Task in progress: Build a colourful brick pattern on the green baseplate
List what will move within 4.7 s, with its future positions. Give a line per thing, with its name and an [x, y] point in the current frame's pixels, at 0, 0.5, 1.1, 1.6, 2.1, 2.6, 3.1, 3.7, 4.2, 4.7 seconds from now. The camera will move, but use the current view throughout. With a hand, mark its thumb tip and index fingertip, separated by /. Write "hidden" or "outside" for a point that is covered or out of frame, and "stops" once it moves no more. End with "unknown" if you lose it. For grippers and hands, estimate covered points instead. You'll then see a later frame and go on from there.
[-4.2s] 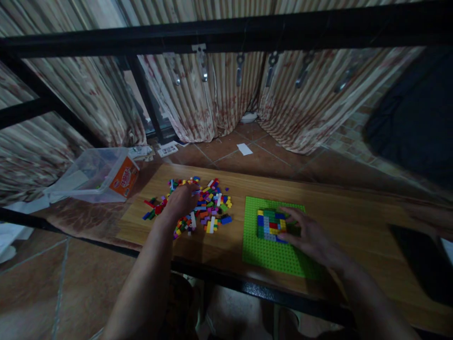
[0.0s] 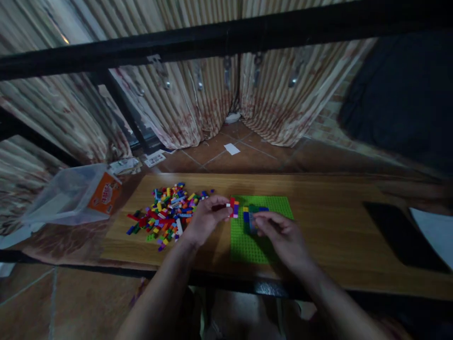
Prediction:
small red, pink and purple brick cluster: [234, 209] [254, 222] [252, 218] [251, 221] [251, 217] [250, 217] [255, 223] [261, 231] [267, 242] hidden
left hand: [234, 208]/[231, 205] [260, 223]/[257, 221] [256, 218]/[252, 215] [259, 221]/[255, 219] [254, 216]/[248, 211] [254, 216]/[248, 212] [259, 222]/[254, 219] [262, 226]/[258, 221] [256, 225]/[260, 226] [236, 220]/[244, 214]
right hand: [256, 221]/[252, 221] [256, 216]/[255, 222] [260, 216]/[258, 220] [255, 217]/[257, 224] [261, 217]/[256, 220] [255, 218]/[256, 224] [255, 216]/[258, 226] [262, 211]/[252, 222] [254, 228]/[261, 242] [192, 215]/[200, 221]

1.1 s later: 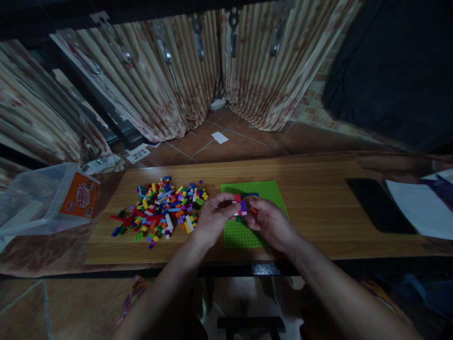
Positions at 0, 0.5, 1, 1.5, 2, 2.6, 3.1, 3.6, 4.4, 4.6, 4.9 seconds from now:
small red, pink and purple brick cluster: [241, 205] [241, 209] [240, 205] [239, 205] [244, 210] [251, 217] [257, 227] hidden hidden hidden hidden
left hand: [244, 204]/[241, 202] [247, 207]/[244, 206] [242, 204]/[236, 199] [242, 204]/[237, 199] [248, 208]/[243, 206] [251, 212]/[247, 208] [244, 212]/[249, 213] [222, 209]/[231, 202] [210, 207]/[219, 202] [208, 207]/[217, 202] [203, 209]/[213, 201]
right hand: [248, 202]/[247, 206] [244, 204]/[247, 211] [249, 203]/[246, 207] [244, 205]/[245, 211] [244, 203]/[247, 212] [250, 197]/[242, 210] [244, 214]/[251, 228] [180, 209]/[190, 214] [186, 217]/[186, 211] [187, 218]/[185, 212] [181, 218]/[180, 213]

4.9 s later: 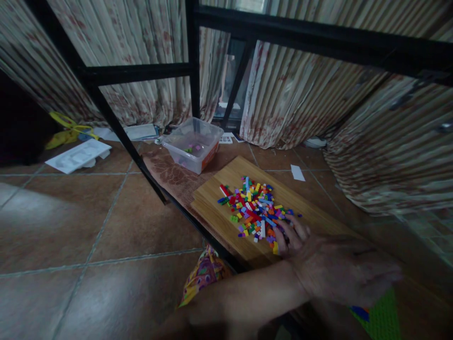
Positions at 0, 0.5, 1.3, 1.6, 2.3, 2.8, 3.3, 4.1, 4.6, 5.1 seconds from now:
long white brick: [223, 190] [222, 187] [358, 268] [362, 280] [332, 248] [316, 231] [344, 268] [352, 275] [369, 278] [367, 281]
long red brick: [226, 191] [225, 188] [365, 260] [368, 282] [306, 253] [306, 248] hidden hidden hidden [298, 246]
left hand: [404, 281]/[393, 273] [348, 221]/[353, 221] [380, 265]/[360, 267] [384, 276]/[366, 278] [302, 213]/[298, 219] [320, 239]/[322, 231] [351, 269]/[347, 273] [347, 267]/[348, 265] [344, 273]/[353, 262] [336, 273]/[354, 267]
right hand: [275, 230]/[274, 223] [222, 187]/[226, 192] [370, 267]/[354, 267] [388, 286]/[368, 286] [314, 261]/[309, 255] [325, 265]/[314, 255] [350, 274]/[335, 263] [359, 289]/[346, 283] [372, 286]/[366, 294] [374, 283]/[362, 288]

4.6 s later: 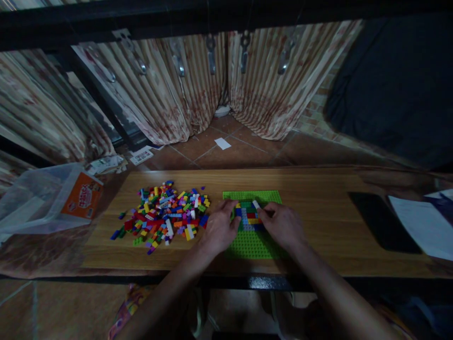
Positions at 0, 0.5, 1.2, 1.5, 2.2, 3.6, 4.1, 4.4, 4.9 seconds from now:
left hand: [237, 217]/[241, 202] [237, 220]/[245, 205] [237, 221]/[243, 207] [237, 221]/[243, 206] [248, 231]/[256, 216] [179, 189]/[182, 180] [188, 195]/[196, 190] [198, 202]/[207, 197] [203, 206]/[211, 206]
right hand: [260, 209]/[262, 217] [258, 207]/[259, 214] [255, 204]/[252, 202] [256, 204]/[251, 203] [255, 204]/[251, 203] [252, 213]/[252, 205] [238, 219]/[233, 209] [217, 228]/[209, 215] [216, 228]/[216, 230]

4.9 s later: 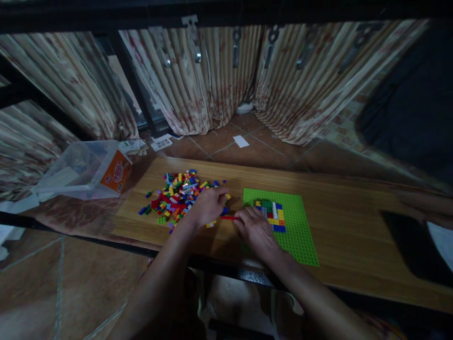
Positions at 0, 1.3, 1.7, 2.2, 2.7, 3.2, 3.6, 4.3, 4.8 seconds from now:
long red brick: [229, 217] [284, 206] [270, 214] stops
left hand: [225, 197]/[232, 198] [258, 209]/[260, 210] [260, 214]/[267, 212] [263, 218]/[269, 216] [263, 219]/[268, 217] [263, 223]/[269, 218] [263, 225]/[271, 216] [264, 231]/[275, 218] [269, 233]/[275, 220]
right hand: [235, 220]/[234, 222] [289, 211]/[287, 211] [272, 220]/[269, 218] [272, 217]/[273, 219] [276, 211]/[274, 211] [274, 208]/[272, 210] [282, 206]/[278, 210] [278, 212]/[275, 214] [276, 213]/[274, 216]

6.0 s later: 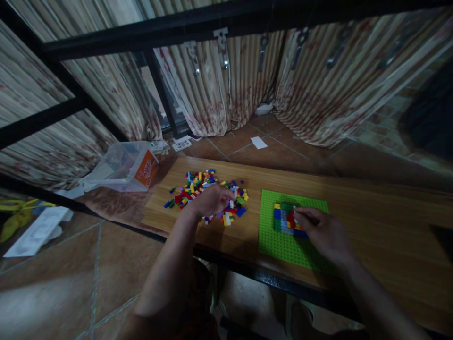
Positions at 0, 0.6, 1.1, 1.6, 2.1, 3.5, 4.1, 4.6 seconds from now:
blue brick: [241, 212] [242, 210] [267, 204] [283, 211] [278, 209] [279, 208] [280, 212] [279, 215]
left hand: [227, 204]/[235, 205] [238, 211]/[244, 212] [266, 207]/[268, 204] [282, 203]/[281, 204] [277, 204]/[280, 201] [277, 208]/[281, 200] [278, 202]/[282, 206] [276, 204]/[280, 206]
right hand: [296, 214]/[294, 213] [298, 213]/[293, 212] [308, 209]/[301, 208] [315, 209]/[306, 208] [312, 210]/[304, 209] [306, 212]/[297, 208] [287, 218]/[280, 208] [284, 221]/[279, 210]

